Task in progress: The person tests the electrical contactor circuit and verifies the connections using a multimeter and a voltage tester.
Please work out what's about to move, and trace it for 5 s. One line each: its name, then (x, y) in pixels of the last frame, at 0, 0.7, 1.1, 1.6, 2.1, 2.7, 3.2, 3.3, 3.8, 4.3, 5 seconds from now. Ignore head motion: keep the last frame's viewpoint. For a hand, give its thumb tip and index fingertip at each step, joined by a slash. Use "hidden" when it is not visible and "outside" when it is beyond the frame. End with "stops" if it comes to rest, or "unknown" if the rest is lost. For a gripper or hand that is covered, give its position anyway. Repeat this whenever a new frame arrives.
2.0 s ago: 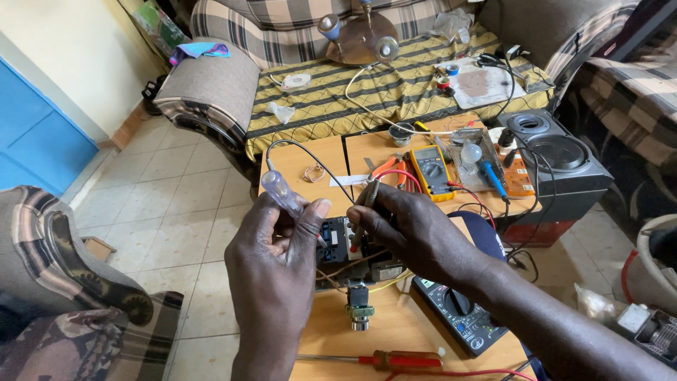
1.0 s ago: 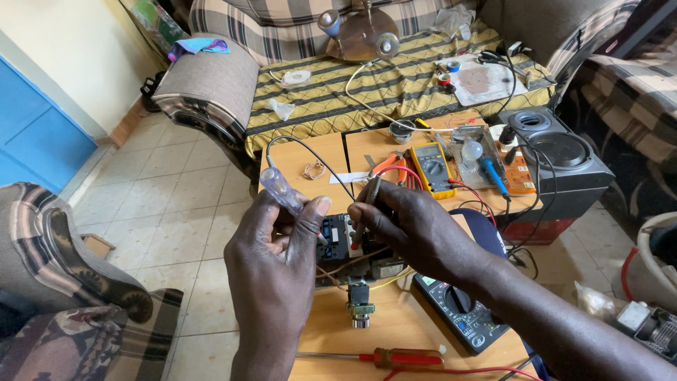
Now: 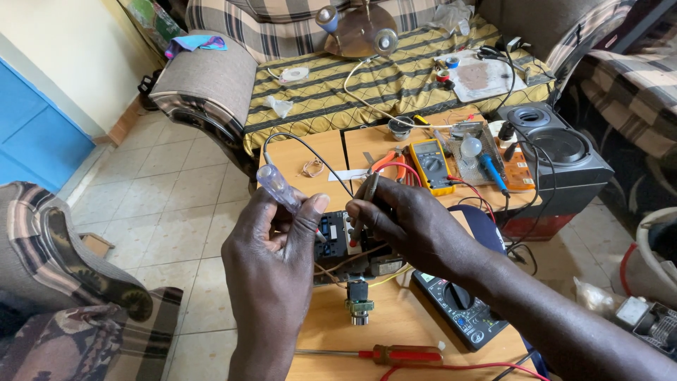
clear voltage tester screwdriver: (287, 196) (288, 196) (279, 205) (272, 207) (273, 206) (284, 201) (288, 197) stops
left hand: (320, 199)/(313, 206) (321, 199)/(313, 207) (313, 202)/(305, 211) (305, 203)/(294, 210) (307, 203)/(297, 213) (315, 197)/(306, 204) (323, 194)/(310, 209) (324, 194)/(311, 210) (326, 198)/(314, 208) (323, 198)/(314, 206) (323, 197)/(314, 203)

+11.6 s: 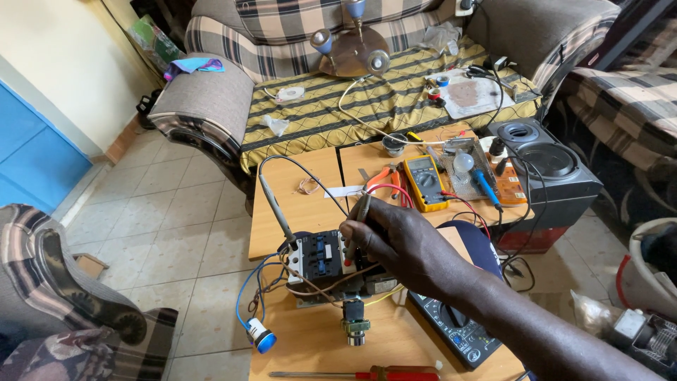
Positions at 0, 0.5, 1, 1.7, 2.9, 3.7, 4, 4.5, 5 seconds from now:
clear voltage tester screwdriver: hidden hidden (263, 375) (268, 216) (293, 203) (298, 199) (298, 199) (284, 206) (286, 209)
right hand: (346, 225)/(343, 233) (346, 225)/(345, 233) (346, 228)/(352, 242) (345, 223)/(356, 241) stops

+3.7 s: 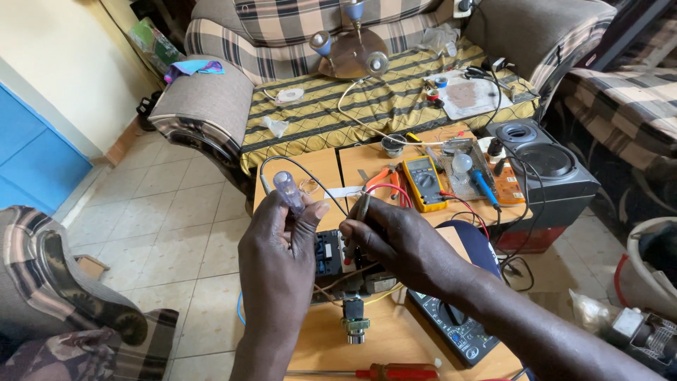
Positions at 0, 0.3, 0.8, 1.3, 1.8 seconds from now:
clear voltage tester screwdriver: (295, 201) (295, 201) (281, 208) (283, 211) (294, 210)
left hand: (321, 205)/(312, 212) (321, 205)/(315, 212) (310, 208)/(304, 212) (313, 214)/(306, 220) (322, 215)/(314, 227)

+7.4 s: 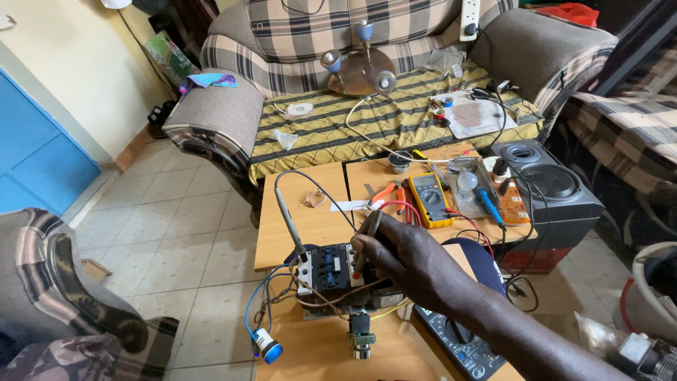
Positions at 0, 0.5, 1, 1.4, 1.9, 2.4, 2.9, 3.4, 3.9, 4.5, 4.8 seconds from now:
clear voltage tester screwdriver: hidden (191, 319) (247, 263) (250, 250) (251, 227) (269, 234) (284, 234) (290, 231) (291, 229) (291, 229) (283, 226)

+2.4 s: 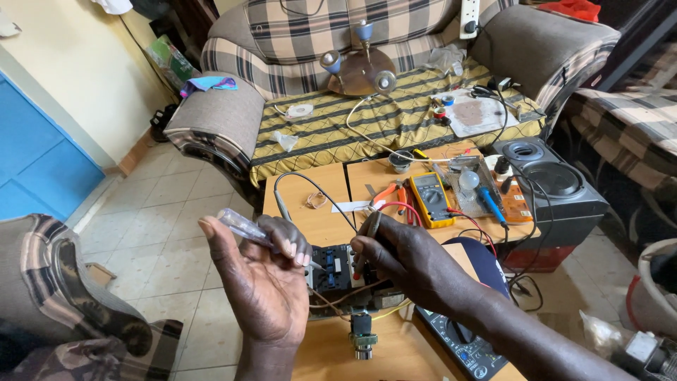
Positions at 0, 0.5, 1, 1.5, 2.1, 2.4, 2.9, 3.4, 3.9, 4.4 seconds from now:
clear voltage tester screwdriver: (264, 237) (280, 237) (286, 233) (287, 232) (287, 231) (279, 228) (247, 270) (233, 320) stops
left hand: (206, 230)/(283, 260) (239, 218)/(295, 263) (251, 212)/(299, 261) (254, 210)/(298, 262) (253, 210)/(298, 262) (242, 208)/(293, 257) (175, 261)/(268, 303) (141, 324)/(253, 359) (140, 320)/(250, 350) (138, 320)/(250, 348)

